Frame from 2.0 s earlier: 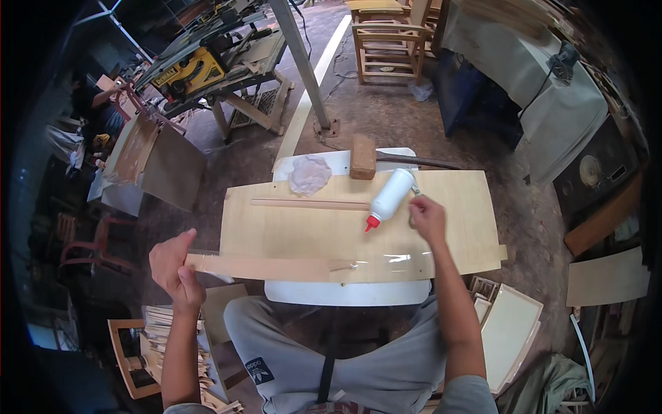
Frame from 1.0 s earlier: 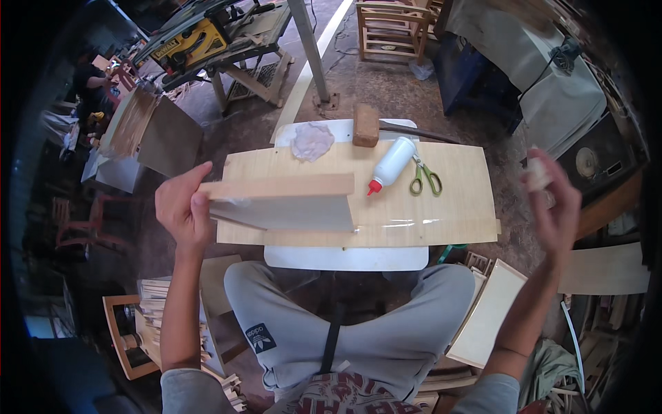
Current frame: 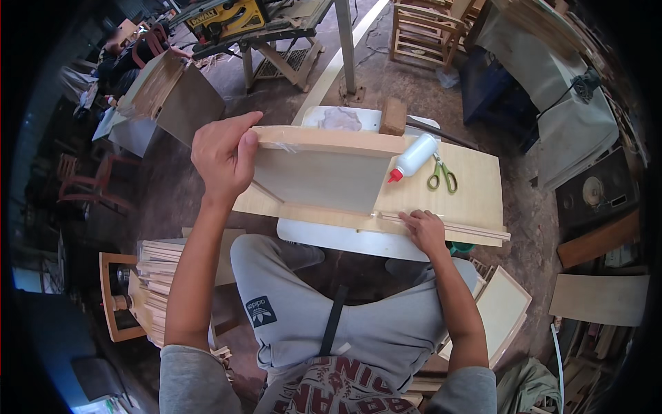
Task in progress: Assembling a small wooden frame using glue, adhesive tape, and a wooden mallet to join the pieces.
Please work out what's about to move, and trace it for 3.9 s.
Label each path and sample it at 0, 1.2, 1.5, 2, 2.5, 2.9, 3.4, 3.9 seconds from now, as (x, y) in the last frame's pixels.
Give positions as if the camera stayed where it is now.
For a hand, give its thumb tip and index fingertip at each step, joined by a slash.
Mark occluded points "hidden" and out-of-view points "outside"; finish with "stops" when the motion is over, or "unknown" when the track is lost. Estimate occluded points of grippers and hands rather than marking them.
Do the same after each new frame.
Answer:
wood-framed plywood panel: (319, 172) (322, 166) (323, 169) (330, 167) (327, 165) (328, 166) (323, 169) (322, 155)
left hand: (253, 128)/(256, 118) (255, 126)/(258, 118) (256, 127)/(261, 118) (251, 129)/(255, 116) (247, 129)/(252, 117) (251, 129)/(254, 119) (247, 141)/(249, 130) (249, 136)/(251, 126)
right hand: (409, 225)/(402, 215) (404, 225)/(397, 215) (404, 223)/(398, 214) (404, 225)/(397, 214) (404, 226)/(397, 214) (402, 225)/(397, 213) (410, 201)/(409, 191) (403, 133)/(422, 123)

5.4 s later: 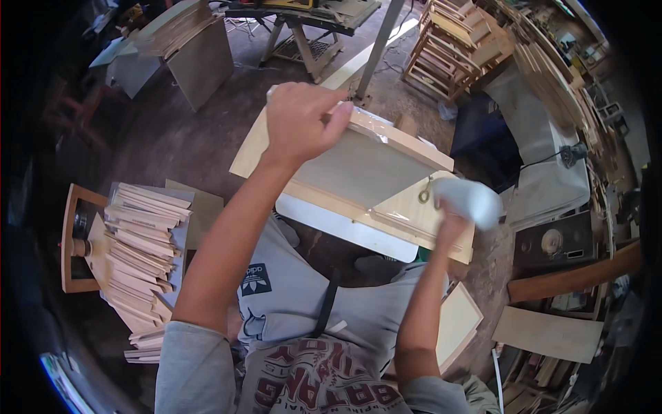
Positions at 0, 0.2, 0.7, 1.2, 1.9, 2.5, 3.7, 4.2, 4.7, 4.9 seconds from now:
wood-framed plywood panel: (362, 164) (342, 161) (342, 162) (346, 161) (356, 162) (366, 162) (365, 155) stops
white glue bottle with red cap: (468, 201) (419, 209) (407, 200) (409, 200) (426, 211) (447, 225) (483, 245) (489, 247) (482, 264) (478, 266)
left hand: (336, 106)/(337, 101) (333, 101)/(330, 97) (335, 100)/(332, 97) (337, 99)/(334, 95) (335, 97)/(334, 93) (334, 94)/(333, 91) (331, 87)/(330, 84) stops
right hand: (448, 209)/(460, 201) (404, 204)/(423, 201) (392, 201)/(412, 194) (395, 201)/(413, 194) (414, 209)/(429, 207) (437, 220)/(449, 220) (476, 238)/(483, 242) (483, 241)/(489, 245) (481, 256)/(479, 258) (479, 260)/(476, 262)

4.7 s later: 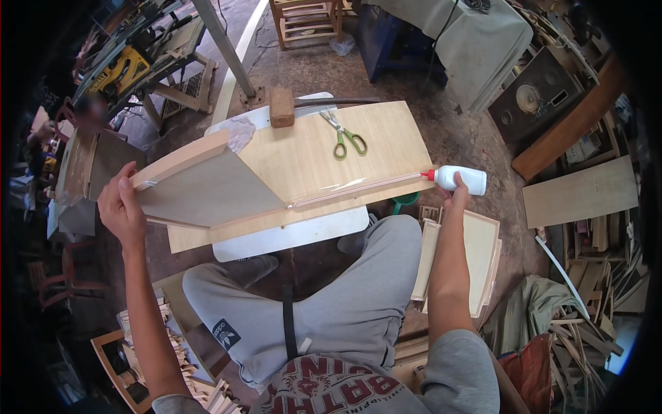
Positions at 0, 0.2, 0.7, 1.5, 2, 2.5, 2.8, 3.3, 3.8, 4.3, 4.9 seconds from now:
wood-framed plywood panel: (207, 184) (205, 185) (205, 188) (209, 190) (204, 193) (205, 191) (209, 193) (209, 194) (205, 199) (208, 197) (210, 199)
white glue bottle with red cap: (460, 180) (457, 185) (458, 181) (309, 134) (322, 136) (287, 141) (297, 146) (292, 140) stops
left hand: (122, 177)/(132, 164) (122, 177)/(132, 165) (124, 176)/(133, 167) (129, 184)/(136, 174) (119, 185)/(129, 173) (121, 185)/(130, 174) (124, 184)/(133, 173) (119, 184)/(127, 169) (118, 188)/(125, 174) (119, 187)/(128, 175) (117, 200)/(113, 172)
right hand: (455, 171)/(457, 173) (456, 176)/(457, 179) (458, 172)/(458, 174) (314, 126)/(305, 130) (319, 131)/(321, 134) (307, 139)/(284, 141) (317, 157)/(296, 160) (439, 200)/(436, 200) (440, 182)/(439, 181) (445, 182)/(441, 183) (160, 198)/(145, 173)

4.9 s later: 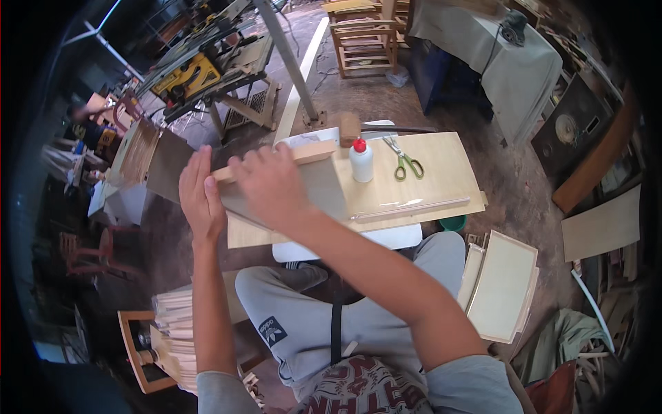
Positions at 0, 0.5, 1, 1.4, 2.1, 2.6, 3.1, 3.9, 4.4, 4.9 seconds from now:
wood-framed plywood panel: (295, 191) (344, 170) (421, 185) (433, 188) (435, 184) (426, 182) (431, 185) (440, 180) (336, 199) (312, 193)
thin grooved wooden strip: (411, 209) (411, 209) (411, 209) (411, 209) (427, 207) (420, 207) (421, 209) (420, 205) (343, 214) (326, 212)
roll of clear tape: (483, 198) hidden hidden hidden hidden hidden (488, 184) (494, 189) (431, 192) (411, 184)
left hand: (206, 177)/(203, 154) (259, 196)/(271, 187) (365, 184)/(360, 160) (389, 183)/(380, 158) (386, 177)/(384, 155) (372, 178)/(371, 161) (378, 177)/(382, 162) (378, 180)/(380, 168) (265, 209)/(267, 191) (261, 183)/(260, 185)
right hand: (249, 182)/(240, 159) (427, 143)/(419, 122) (484, 177)/(488, 171) (486, 183)/(489, 179) (488, 194)/(490, 180) (488, 174)/(485, 165) (488, 185)/(485, 174) (492, 186)/(490, 191) (430, 191)/(430, 198) (408, 177)/(416, 174)

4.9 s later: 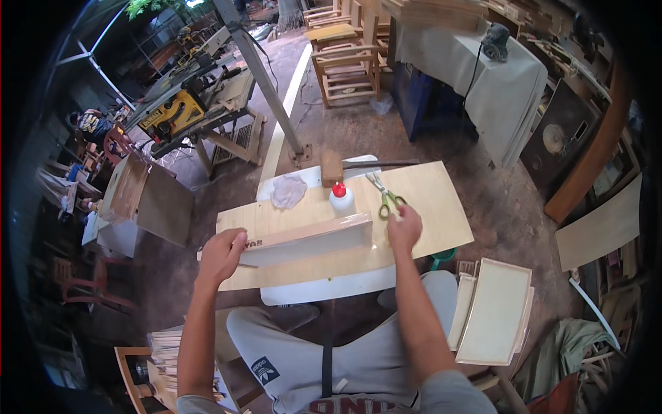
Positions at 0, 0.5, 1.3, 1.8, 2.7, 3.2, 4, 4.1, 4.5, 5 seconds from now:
wood-framed plywood panel: (295, 243) (289, 243) (293, 242) (296, 241) (289, 246) (290, 246) (291, 241) (293, 240) (294, 240) (302, 281)
thin grooved wooden strip: (312, 256) hidden hidden hidden (282, 270) (285, 268) (291, 264) (293, 262) (304, 257) hidden
green-handled scissors: (387, 197) (387, 197) (387, 197) (385, 196) (388, 271) (389, 259) (399, 248) (400, 249) (397, 230) (400, 232)
roll of clear tape: (396, 226) (397, 247) (391, 228) stops
left hand: (243, 236)/(244, 236) (259, 224)/(258, 224) (259, 223)/(259, 225) (261, 225)/(262, 229) (260, 222)/(262, 223) (260, 224)/(262, 227) (259, 220)/(260, 227) (259, 218)/(261, 225) (259, 220)/(259, 224) (277, 287)/(274, 276)
right hand: (393, 217)/(402, 213) (402, 222)/(409, 222) (407, 231)/(405, 213) (391, 208)/(396, 203) (385, 276)/(392, 287) (387, 259)/(387, 269) (392, 257)/(404, 265) (393, 257)/(405, 265) (396, 242)/(409, 239) (336, 282)/(336, 275)

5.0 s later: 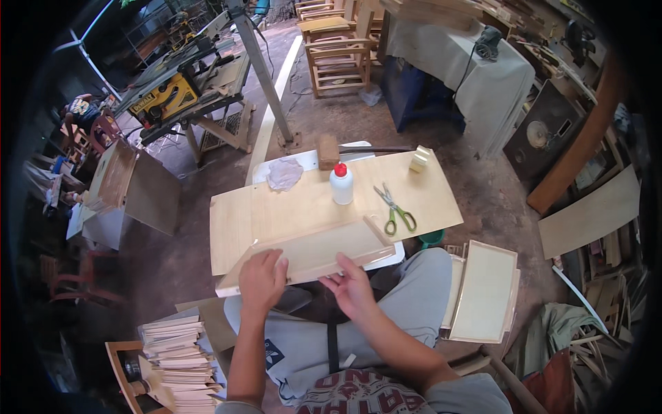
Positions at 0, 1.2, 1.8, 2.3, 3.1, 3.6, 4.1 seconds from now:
wood-framed plywood panel: (308, 257) (309, 206) (295, 214) stops
left hand: (285, 262)/(280, 252) (228, 216)/(247, 202) (216, 188)/(233, 176) (217, 194)/(230, 185) (215, 190)/(233, 178) (214, 190)/(231, 177) (218, 189)/(240, 177)
right hand: (342, 257)/(340, 251) (371, 193)/(382, 151) (240, 201)/(239, 186) (235, 207)/(233, 190) (235, 201)/(233, 182) (233, 197)/(232, 179) (238, 201)/(234, 184)

